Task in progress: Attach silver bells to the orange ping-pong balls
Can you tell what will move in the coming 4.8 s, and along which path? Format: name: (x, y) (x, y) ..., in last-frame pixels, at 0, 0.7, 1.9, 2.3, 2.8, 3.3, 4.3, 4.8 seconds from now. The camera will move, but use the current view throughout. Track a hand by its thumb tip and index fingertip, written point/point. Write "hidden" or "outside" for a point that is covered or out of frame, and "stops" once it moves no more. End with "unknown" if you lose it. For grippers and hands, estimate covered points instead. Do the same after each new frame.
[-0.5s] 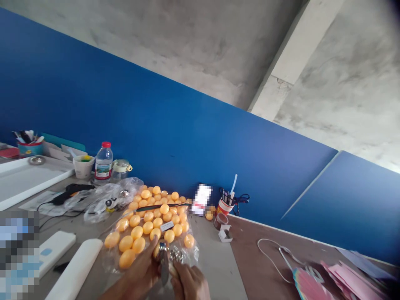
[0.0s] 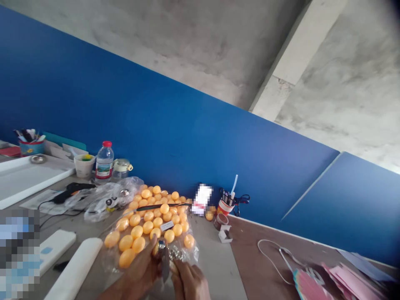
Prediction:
wooden-handled hammer: (173, 268) (178, 271) (174, 280) (171, 275) (173, 271) (186, 270) (181, 267) (187, 267)
right hand: (175, 277)/(172, 263) (177, 277)/(174, 262) (174, 283)/(171, 265) (171, 284)/(166, 273) (175, 276)/(170, 261) (184, 273)/(177, 257) (184, 271)/(176, 261) (183, 272)/(176, 261)

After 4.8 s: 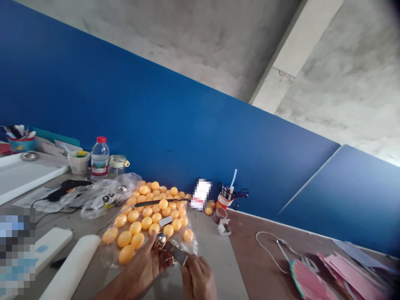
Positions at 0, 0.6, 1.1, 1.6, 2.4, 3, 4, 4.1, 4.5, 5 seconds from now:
orange ping-pong ball with silver bells: (160, 242) (161, 241) (161, 240) (163, 246) (164, 245) (163, 249) (151, 246) (151, 247) (152, 248) (155, 247)
wooden-handled hammer: (186, 262) (187, 266) (186, 263) (188, 261) (189, 265) (195, 262) (226, 271) (226, 275) (220, 271) (220, 271)
left hand: (163, 234)/(165, 241) (164, 235)/(167, 242) (164, 235)/(167, 227) (166, 238)/(166, 235) (166, 239)/(166, 238) (166, 239)/(168, 240) (159, 231)/(156, 239) (160, 232)/(155, 241) (163, 233)/(159, 242) (165, 233)/(161, 241)
right hand: (182, 266)/(175, 256) (183, 269)/(175, 256) (187, 264)/(180, 254) (189, 261)/(183, 253) (186, 265)/(181, 253) (187, 261)/(180, 253) (213, 245)/(209, 248) (213, 247)/(209, 250) (187, 253)/(180, 241) (180, 256)/(172, 260)

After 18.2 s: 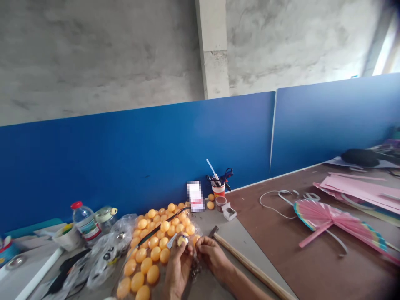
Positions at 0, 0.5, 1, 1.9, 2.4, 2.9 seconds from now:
orange ping-pong ball with silver bells: (182, 242) (187, 243) (190, 243) stops
left hand: (187, 240)/(184, 238) (193, 244)/(186, 230) (197, 243)/(189, 235) (199, 245)/(191, 238) (197, 246)/(190, 237) (195, 247)/(191, 236)

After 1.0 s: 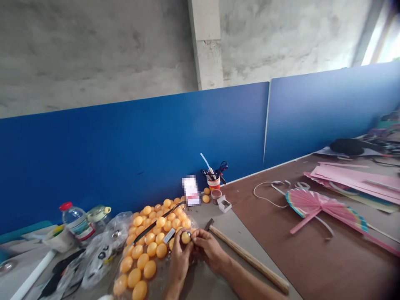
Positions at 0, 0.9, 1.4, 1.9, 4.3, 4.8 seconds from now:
orange ping-pong ball with silver bells: (186, 238) (186, 238) (187, 238) (188, 239) (178, 234) (179, 237)
left hand: (193, 237)/(185, 229) (194, 239)/(187, 232) (193, 240)/(186, 231) (191, 241)/(187, 230) (182, 231)/(179, 223) (186, 234)/(177, 232)

